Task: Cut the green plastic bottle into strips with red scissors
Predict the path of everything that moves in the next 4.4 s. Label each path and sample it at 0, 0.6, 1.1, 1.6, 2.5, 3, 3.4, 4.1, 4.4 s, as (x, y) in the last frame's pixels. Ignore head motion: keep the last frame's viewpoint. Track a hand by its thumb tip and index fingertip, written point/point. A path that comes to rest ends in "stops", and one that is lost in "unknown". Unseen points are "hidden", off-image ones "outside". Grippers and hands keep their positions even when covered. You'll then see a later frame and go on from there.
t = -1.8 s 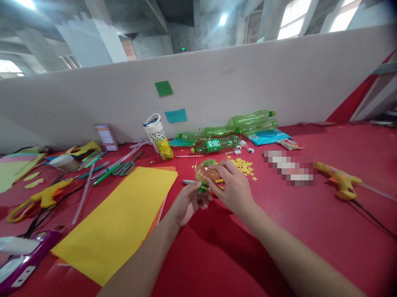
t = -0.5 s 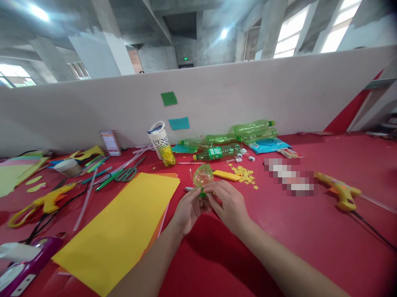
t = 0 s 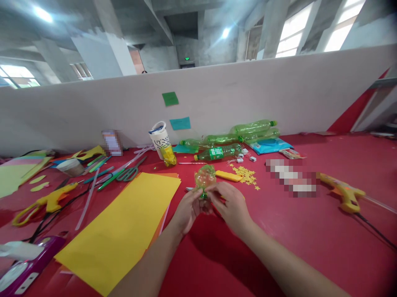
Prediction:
right hand: (211, 192)/(206, 193) (218, 185)/(209, 183) (212, 190)/(209, 183) (214, 189)/(208, 180) (207, 197)/(204, 203) (209, 194)/(208, 200) (217, 187)/(211, 187) (215, 187)/(210, 185) (213, 189)/(209, 184)

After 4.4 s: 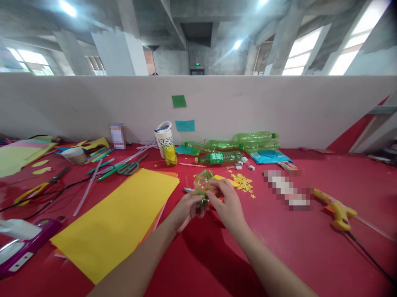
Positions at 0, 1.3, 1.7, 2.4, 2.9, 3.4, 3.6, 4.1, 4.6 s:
right hand: (211, 191)/(208, 186) (206, 196)/(207, 203) (208, 195)/(206, 201) (213, 191)/(207, 187) (213, 191)/(205, 187) (212, 191)/(209, 188) (212, 190)/(210, 188) (208, 194)/(209, 199) (208, 193)/(210, 199)

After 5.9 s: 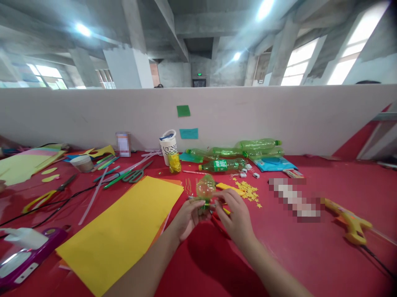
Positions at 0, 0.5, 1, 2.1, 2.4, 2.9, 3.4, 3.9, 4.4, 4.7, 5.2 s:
right hand: (217, 201)/(211, 199) (217, 199)/(212, 197) (213, 203)/(213, 207) (212, 205)/(208, 204) (219, 199)/(212, 198) (219, 199)/(214, 197) (218, 200)/(214, 195) (217, 201)/(213, 196) (217, 200)/(218, 199) (220, 198)/(221, 197) (220, 198)/(216, 199)

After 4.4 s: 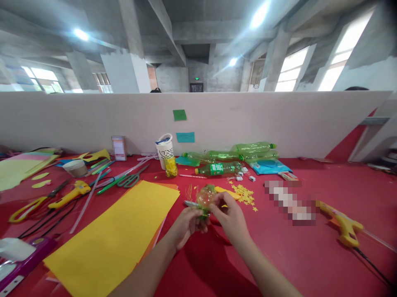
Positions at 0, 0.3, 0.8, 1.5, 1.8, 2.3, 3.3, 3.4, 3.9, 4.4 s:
left hand: (204, 212)/(207, 214) (205, 212)/(208, 212) (207, 212)/(208, 212) (204, 209)/(206, 211) (202, 207)/(203, 209) (200, 203)/(202, 208) (203, 209)/(205, 208) stops
right hand: (213, 205)/(214, 204) (216, 203)/(217, 202) (216, 203)/(212, 203) (213, 204)/(208, 204) (210, 208)/(208, 211) (206, 212)/(204, 218) (215, 204)/(208, 200) (215, 204)/(208, 201) (214, 206)/(207, 195) (213, 206)/(208, 202)

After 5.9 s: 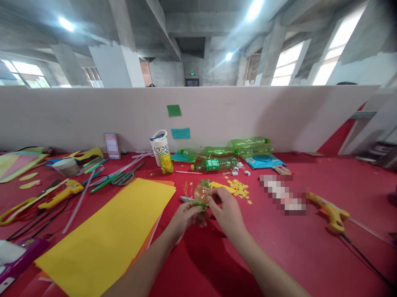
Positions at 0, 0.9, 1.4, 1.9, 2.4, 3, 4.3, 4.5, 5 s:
green plastic bottle top cut into strips: (203, 194) (198, 189) (199, 190) (200, 189) (200, 190) (202, 192) (196, 189) (197, 189) (201, 191)
left hand: (204, 207)/(206, 208) (197, 199)/(199, 204) (198, 201)/(200, 204) (198, 202)/(199, 202) (201, 204)/(202, 202) (199, 204)/(203, 205) (197, 203)/(197, 203) (198, 203)/(197, 201) (201, 205)/(203, 202)
right hand: (211, 197)/(209, 198) (203, 205)/(201, 212) (205, 204)/(203, 209) (210, 197)/(203, 197) (209, 197)/(205, 195) (208, 197)/(208, 199) (202, 205)/(199, 208) (209, 199)/(203, 197) (211, 197)/(205, 195)

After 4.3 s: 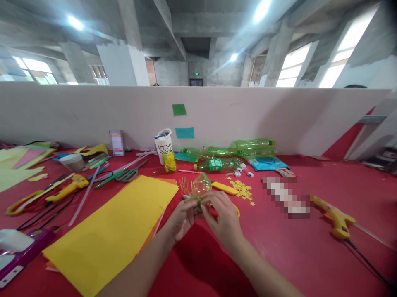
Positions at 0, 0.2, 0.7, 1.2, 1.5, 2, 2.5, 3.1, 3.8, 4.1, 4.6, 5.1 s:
right hand: (206, 204)/(203, 207) (213, 199)/(207, 197) (214, 197)/(209, 194) (209, 200)/(209, 205) (204, 206)/(200, 212) (205, 202)/(203, 206) (211, 200)/(205, 199) (213, 197)/(209, 195) (209, 201)/(209, 206) (204, 208)/(200, 215) (208, 202)/(207, 206) (214, 198)/(207, 195)

